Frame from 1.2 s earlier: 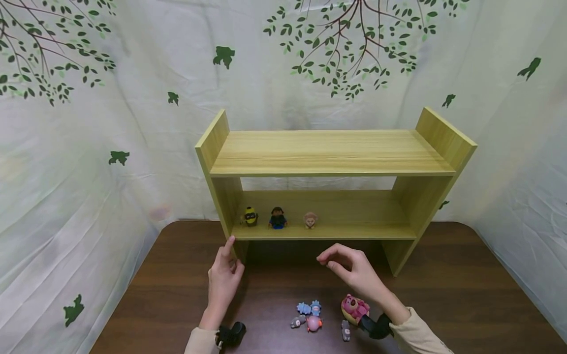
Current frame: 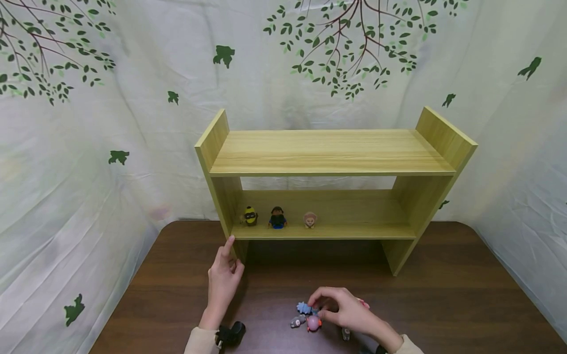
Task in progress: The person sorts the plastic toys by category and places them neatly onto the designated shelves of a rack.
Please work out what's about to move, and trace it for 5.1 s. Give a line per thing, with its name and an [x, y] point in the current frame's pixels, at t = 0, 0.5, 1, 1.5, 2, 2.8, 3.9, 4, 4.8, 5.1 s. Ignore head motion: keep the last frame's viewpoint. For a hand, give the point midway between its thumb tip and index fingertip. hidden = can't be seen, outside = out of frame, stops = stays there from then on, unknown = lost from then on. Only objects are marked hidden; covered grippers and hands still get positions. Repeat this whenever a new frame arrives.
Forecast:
pink duck toy: [314, 324] [313, 323] [313, 323] [313, 323] [313, 323] [318, 298] [320, 290] [321, 289] [328, 278] [329, 272]
right hand: [306, 311] [302, 318] [302, 321] [300, 320] [301, 321] [305, 296] [307, 287] [308, 286] [316, 274] [318, 269]

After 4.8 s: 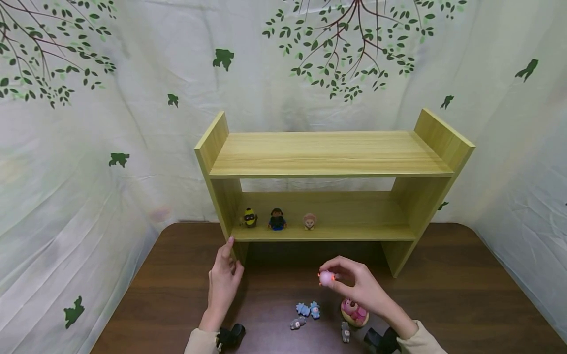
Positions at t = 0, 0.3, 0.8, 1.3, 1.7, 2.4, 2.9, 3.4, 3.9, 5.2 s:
pink duck toy: [327, 279] [328, 274] [333, 261] [336, 254] [339, 244] [341, 230] [339, 224] stops
right hand: [315, 276] [318, 271] [322, 259] [328, 251] [332, 242] [332, 228] [330, 221] [329, 219] [329, 217] [347, 228]

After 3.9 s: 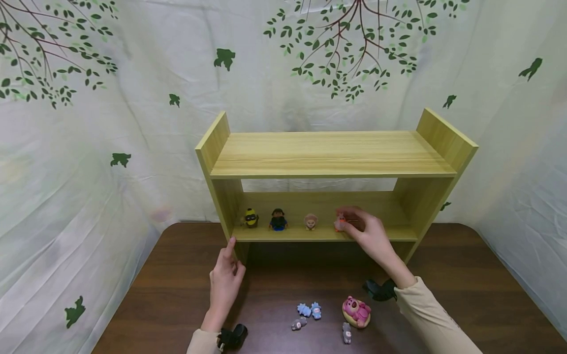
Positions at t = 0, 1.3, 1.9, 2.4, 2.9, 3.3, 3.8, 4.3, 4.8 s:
right hand: [330, 218] [348, 228] [344, 246] [336, 261] [332, 276] [332, 286] [335, 297] [336, 301] [334, 291]

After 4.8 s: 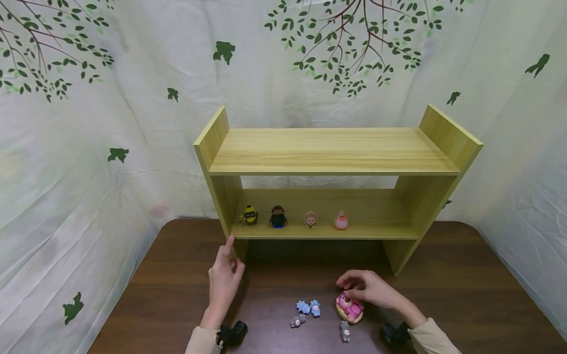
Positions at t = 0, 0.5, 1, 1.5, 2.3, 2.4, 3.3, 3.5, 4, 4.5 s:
pink bear toy in a yellow basket: [349, 308] [349, 308] [350, 308] [347, 297] [343, 287] [343, 285] [349, 271] [351, 269] [355, 261] [363, 251]
right hand: [334, 289] [337, 301] [338, 305] [334, 294] [330, 283] [329, 282] [336, 268] [338, 266] [343, 257] [352, 247]

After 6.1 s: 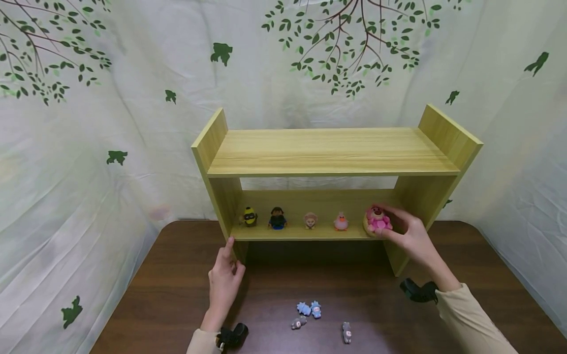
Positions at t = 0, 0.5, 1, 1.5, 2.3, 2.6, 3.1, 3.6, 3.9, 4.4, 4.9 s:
right hand: [367, 217] [367, 211] [368, 211] [368, 212] [371, 217] [365, 226] [352, 243] [341, 260] [334, 271] [328, 290] [328, 306]

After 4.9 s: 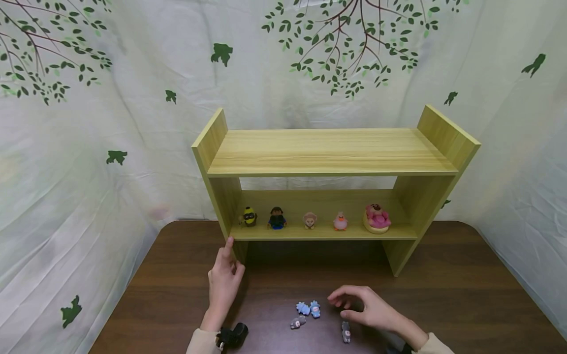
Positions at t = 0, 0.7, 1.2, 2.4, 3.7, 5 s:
small gray animal figurine: [346, 332] [346, 332] [344, 332] [337, 318] [330, 310] [329, 298]
right hand: [327, 306] [328, 323] [327, 326] [321, 317] [322, 306] [323, 298]

